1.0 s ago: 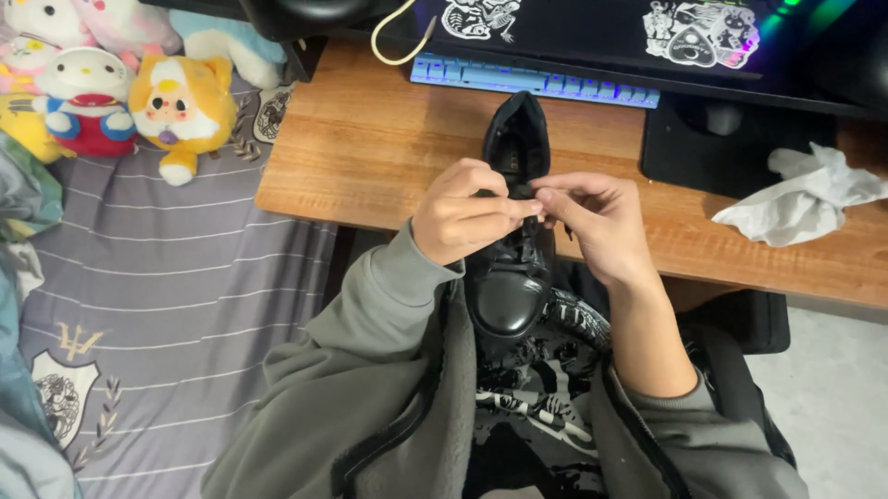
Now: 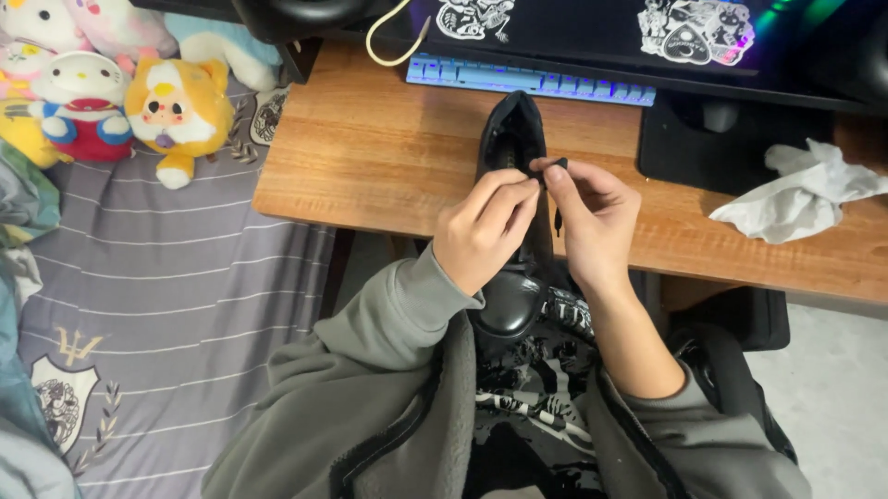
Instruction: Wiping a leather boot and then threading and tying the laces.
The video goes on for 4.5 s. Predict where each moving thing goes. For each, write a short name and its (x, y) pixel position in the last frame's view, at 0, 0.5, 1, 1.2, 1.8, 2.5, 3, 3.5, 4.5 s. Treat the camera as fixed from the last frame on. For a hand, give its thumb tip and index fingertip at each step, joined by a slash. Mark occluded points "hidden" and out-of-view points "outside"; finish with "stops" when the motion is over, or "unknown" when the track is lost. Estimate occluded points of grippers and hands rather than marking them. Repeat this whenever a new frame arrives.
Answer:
black shoelace: (544, 172) (550, 173) (540, 191) (528, 193) (522, 181) (522, 193) (533, 192) (526, 213) (528, 188)
left hand: (535, 183)/(535, 190) (541, 184)/(540, 192) (537, 185)/(533, 173) (528, 187)/(529, 168) (517, 178)/(521, 166) (528, 198)/(525, 190) (531, 210)/(529, 193) (528, 222)/(523, 208) (509, 193)/(502, 180)
right hand: (547, 171)/(544, 163) (559, 165)/(555, 155) (533, 190)/(534, 181) (527, 201)/(524, 189) (514, 198)/(506, 188) (534, 197)/(525, 194) (546, 191)/(541, 188) (523, 243)/(510, 240) (548, 187)/(553, 177)

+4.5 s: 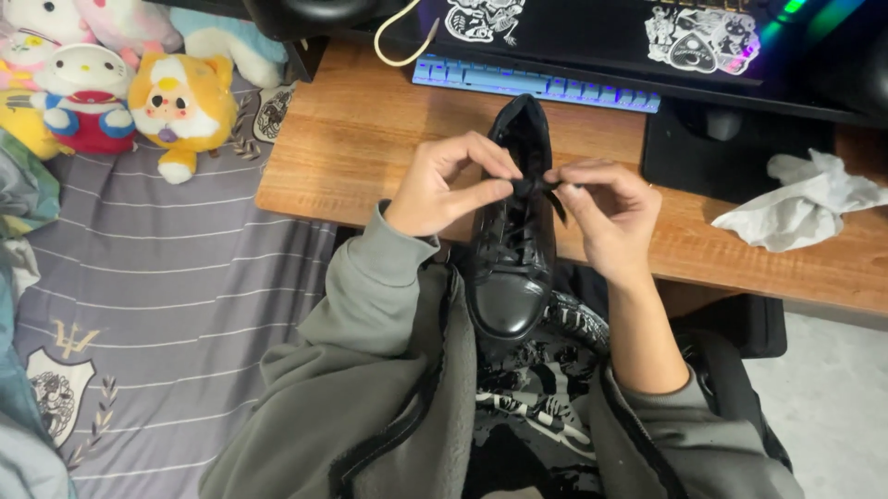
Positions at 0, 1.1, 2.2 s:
black shoelace: (534, 186) (524, 170) (534, 197)
left hand: (515, 190)/(509, 176) (474, 165)/(473, 163) (438, 185)/(436, 201)
right hand: (554, 186)/(560, 175) (582, 169)/(582, 156) (541, 196)/(536, 196)

